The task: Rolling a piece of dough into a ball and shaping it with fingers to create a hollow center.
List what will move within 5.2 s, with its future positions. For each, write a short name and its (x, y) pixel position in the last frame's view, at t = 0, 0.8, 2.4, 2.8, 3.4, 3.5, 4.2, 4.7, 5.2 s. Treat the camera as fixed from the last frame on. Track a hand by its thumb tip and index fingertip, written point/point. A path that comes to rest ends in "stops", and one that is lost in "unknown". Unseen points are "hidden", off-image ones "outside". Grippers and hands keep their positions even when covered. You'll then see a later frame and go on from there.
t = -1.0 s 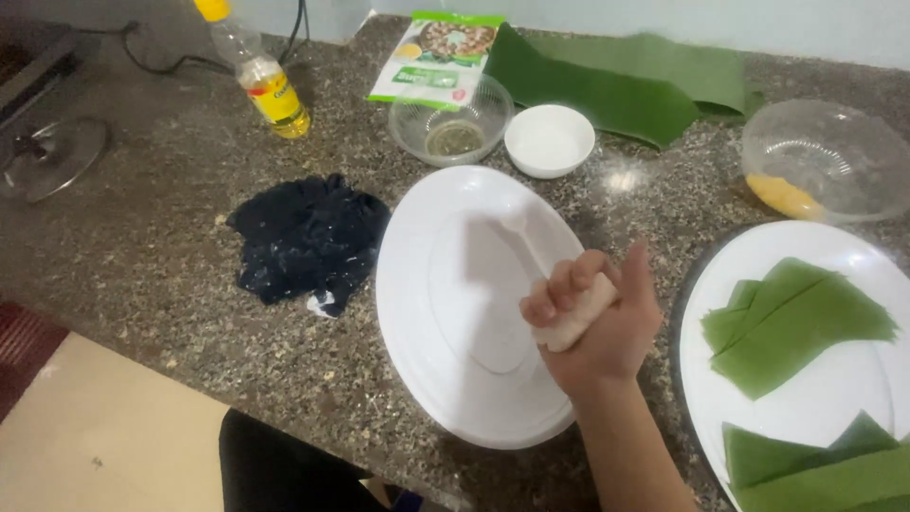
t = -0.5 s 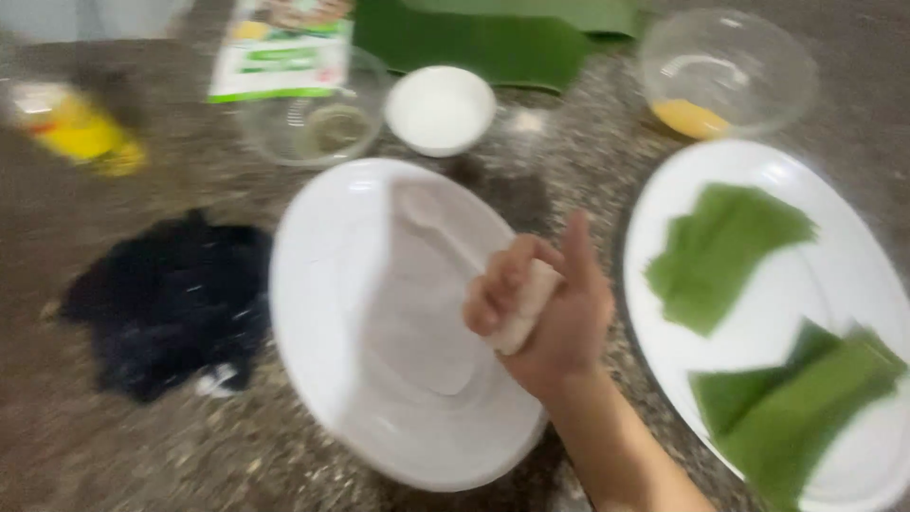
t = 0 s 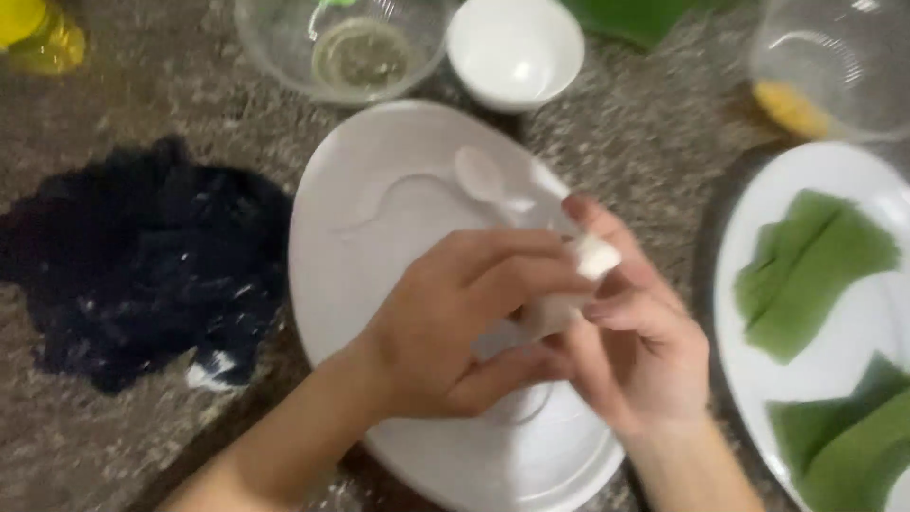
white dough piece: (569, 284) (483, 235) (503, 253) (505, 255) (508, 267) (511, 263) (505, 241) (491, 237) (506, 235)
left hand: (563, 360)/(583, 286) (500, 260)/(495, 199) (481, 272)/(466, 234) (486, 277)/(489, 237) (478, 273)/(480, 248) (477, 266)/(480, 241) (468, 245)/(475, 226) (487, 249)/(472, 213) (489, 245)/(488, 221)
right hand: (599, 313)/(580, 206) (452, 254)/(463, 216) (503, 273)/(495, 238) (501, 276)/(498, 244) (497, 296)/(494, 257) (501, 289)/(496, 255) (486, 245)/(497, 196) (494, 232)/(481, 211) (507, 228)/(495, 212)

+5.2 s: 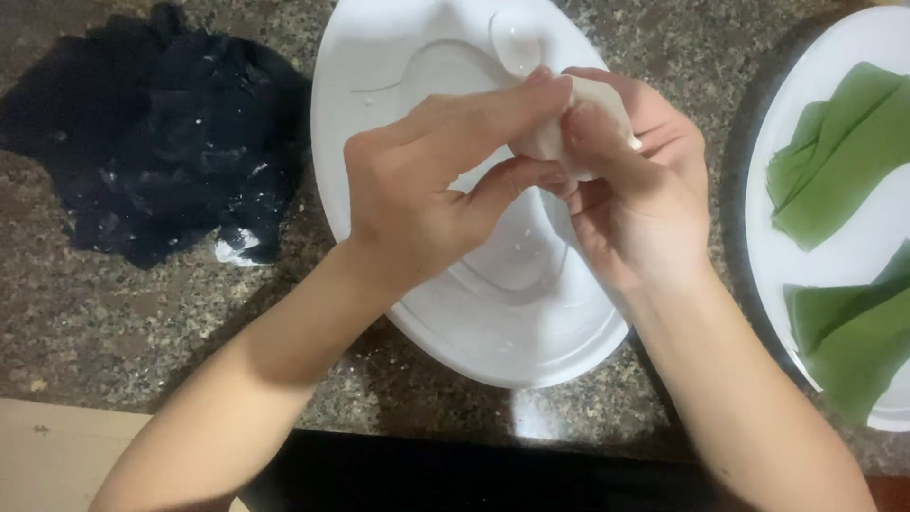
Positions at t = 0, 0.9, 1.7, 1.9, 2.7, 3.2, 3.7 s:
white dough piece: (576, 125) (597, 119) (580, 124) (584, 144) (562, 155) (566, 159) (550, 162)
left hand: (549, 139)/(557, 100) (570, 136)/(582, 106) (558, 158)/(565, 69) (590, 201)/(588, 98) (535, 159)/(576, 118) (538, 167)/(570, 127) (548, 164)/(560, 133)
right hand: (580, 113)/(559, 90) (576, 101)/(567, 85) (554, 148)/(557, 78) (538, 152)/(565, 65) (503, 182)/(515, 91) (504, 182)/(515, 103) (496, 198)/(509, 102)

